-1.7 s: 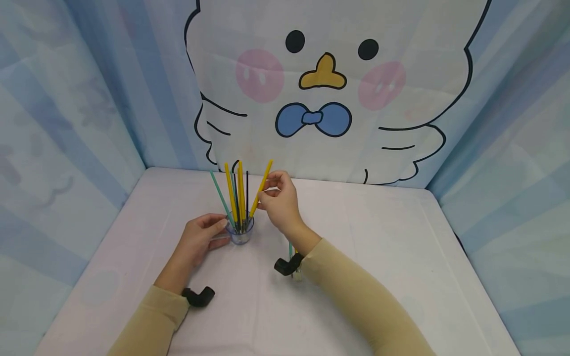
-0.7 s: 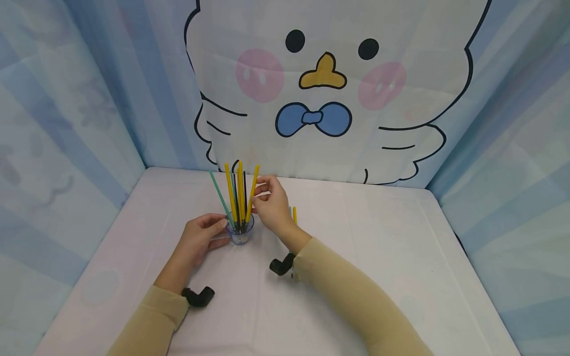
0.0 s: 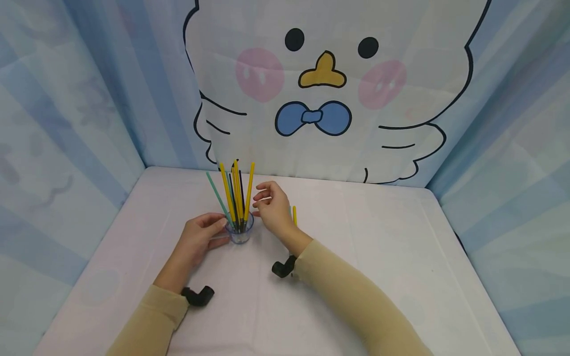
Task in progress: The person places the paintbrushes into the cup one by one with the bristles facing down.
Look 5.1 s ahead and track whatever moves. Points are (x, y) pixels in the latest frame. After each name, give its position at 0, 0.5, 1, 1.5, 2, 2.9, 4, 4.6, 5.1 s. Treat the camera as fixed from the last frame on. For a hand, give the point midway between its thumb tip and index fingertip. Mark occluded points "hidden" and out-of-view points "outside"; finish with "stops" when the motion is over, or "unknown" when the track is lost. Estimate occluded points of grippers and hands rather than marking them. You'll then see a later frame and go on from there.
yellow paintbrush: (296, 222) (296, 222) (296, 222) (296, 222) (296, 222) (299, 247) (303, 247) stops
right hand: (259, 195) (270, 200) (279, 204) (290, 205) (297, 210) (298, 222) stops

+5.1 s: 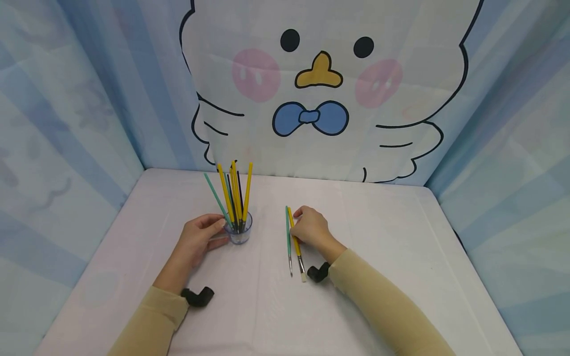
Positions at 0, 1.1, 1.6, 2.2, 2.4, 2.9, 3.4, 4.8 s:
yellow paintbrush: (297, 244) (298, 239) (297, 234) (291, 228) (289, 225) (283, 214) (275, 204) (256, 201)
right hand: (295, 224) (297, 218) (299, 211) (297, 205) (296, 203) (293, 194) (288, 186) (263, 185)

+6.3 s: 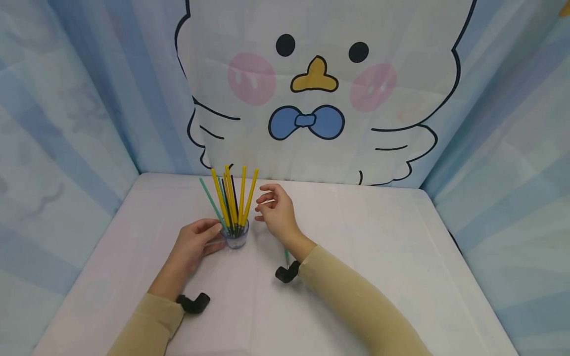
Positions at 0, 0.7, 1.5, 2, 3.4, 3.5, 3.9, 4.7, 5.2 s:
thin teal paintbrush: (287, 253) (287, 253) (287, 253) (287, 245) (286, 242) (284, 241) (277, 231) (269, 207) (260, 207)
right hand: (262, 197) (277, 204) (288, 218) (285, 223) (285, 221) (283, 219) (280, 209) (285, 190) (273, 191)

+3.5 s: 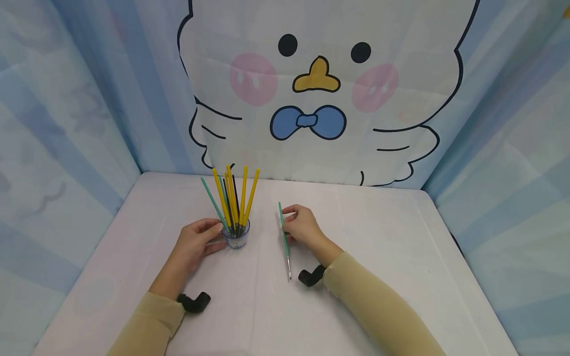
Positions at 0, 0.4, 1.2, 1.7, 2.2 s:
thin teal paintbrush: (285, 241) (278, 231) (270, 206) (261, 207) hidden
right hand: (284, 219) (281, 209) (286, 190) (275, 191) unknown

